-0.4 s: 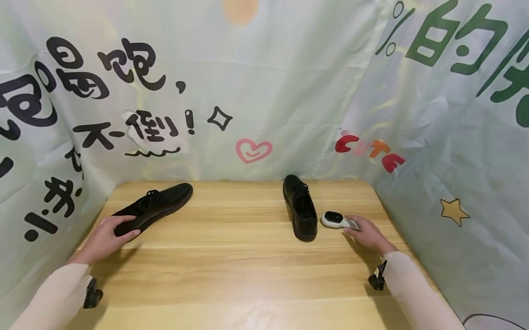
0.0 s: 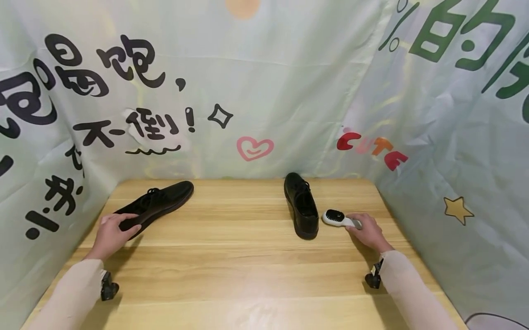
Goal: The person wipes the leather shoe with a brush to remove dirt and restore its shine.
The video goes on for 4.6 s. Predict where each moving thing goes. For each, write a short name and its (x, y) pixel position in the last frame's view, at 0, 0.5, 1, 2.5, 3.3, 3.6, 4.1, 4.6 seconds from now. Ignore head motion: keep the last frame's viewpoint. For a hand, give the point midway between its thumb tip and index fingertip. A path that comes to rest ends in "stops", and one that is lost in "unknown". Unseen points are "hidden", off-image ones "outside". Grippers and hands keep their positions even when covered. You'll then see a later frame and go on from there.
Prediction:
black leather shoe: (154, 205) (154, 205) (155, 207) (197, 223) (228, 237) (235, 240) (250, 244) (251, 244)
white shoe brush with black bristles: (343, 220) (343, 220) (347, 215) (346, 210) (333, 212) (329, 209) (319, 218) (313, 224)
left hand: (140, 222) (139, 221) (140, 221) (179, 222) (207, 233) (215, 236) (231, 239) (232, 238)
right hand: (352, 223) (352, 224) (356, 222) (346, 211) (330, 210) (331, 205) (324, 209) (315, 218)

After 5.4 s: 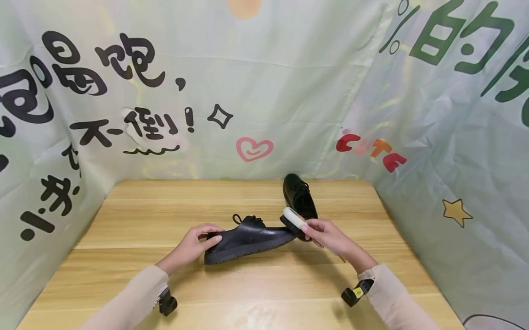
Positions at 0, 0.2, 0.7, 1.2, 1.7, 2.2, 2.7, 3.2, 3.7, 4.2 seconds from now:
black leather shoe: (250, 241) (249, 240) (249, 238) (241, 230) stops
white shoe brush with black bristles: (304, 228) (304, 227) (303, 226) (305, 227) (302, 226) (304, 224) (303, 224) (286, 221) (257, 233) (267, 225)
left hand: (227, 236) (219, 236) (219, 245) (210, 235) (208, 231) (212, 231) stops
right hand: (307, 231) (305, 230) (304, 226) (306, 231) (302, 228) (306, 227) (305, 226) (290, 224) (263, 235) (274, 228)

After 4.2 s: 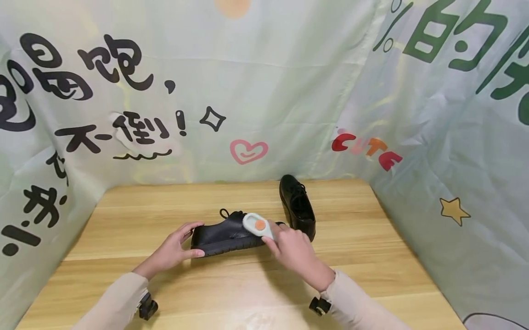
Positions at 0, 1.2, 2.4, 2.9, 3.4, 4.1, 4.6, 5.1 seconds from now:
white shoe brush with black bristles: (264, 229) (240, 240) (265, 219) (245, 228) (233, 237) (247, 216) (217, 248) (233, 230)
right hand: (270, 232) (245, 241) (271, 219) (251, 228) (240, 235) (252, 217) (223, 245) (239, 229)

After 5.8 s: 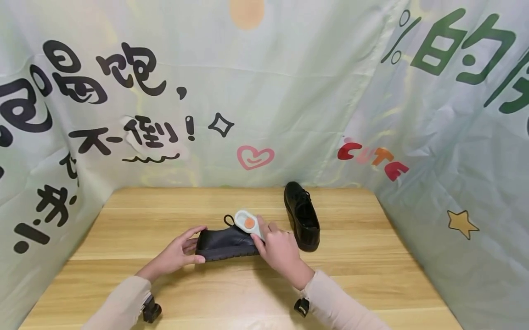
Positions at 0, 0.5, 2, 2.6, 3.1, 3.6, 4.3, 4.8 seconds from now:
white shoe brush with black bristles: (253, 226) (244, 239) (212, 251) (225, 229) (214, 238) (204, 252) (211, 245) (216, 244)
right hand: (259, 227) (249, 239) (221, 253) (231, 232) (221, 243) (214, 257) (218, 251) (224, 247)

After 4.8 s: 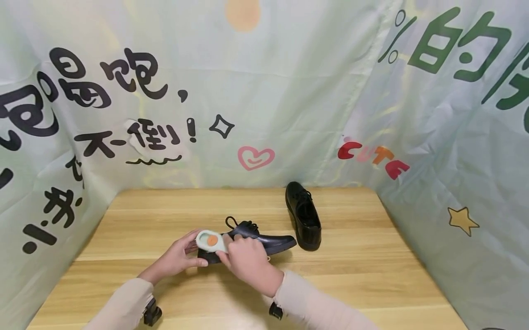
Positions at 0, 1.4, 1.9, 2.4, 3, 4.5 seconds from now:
black leather shoe: (246, 242) (247, 247) (248, 255) stops
white shoe brush with black bristles: (217, 243) (290, 223) (293, 229) (297, 240) (300, 258) (296, 269)
right hand: (225, 246) (296, 227) (298, 233) (303, 240) (305, 260) (303, 270)

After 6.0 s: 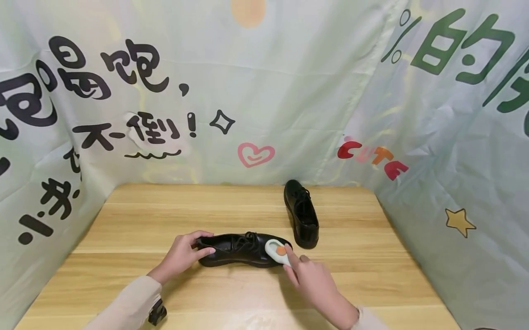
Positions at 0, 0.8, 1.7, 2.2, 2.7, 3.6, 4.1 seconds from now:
white shoe brush with black bristles: (283, 256) (270, 231) (281, 258) (276, 246) (271, 228) (287, 253) (291, 250)
right hand: (289, 257) (274, 231) (287, 259) (283, 247) (276, 229) (294, 256) (298, 252)

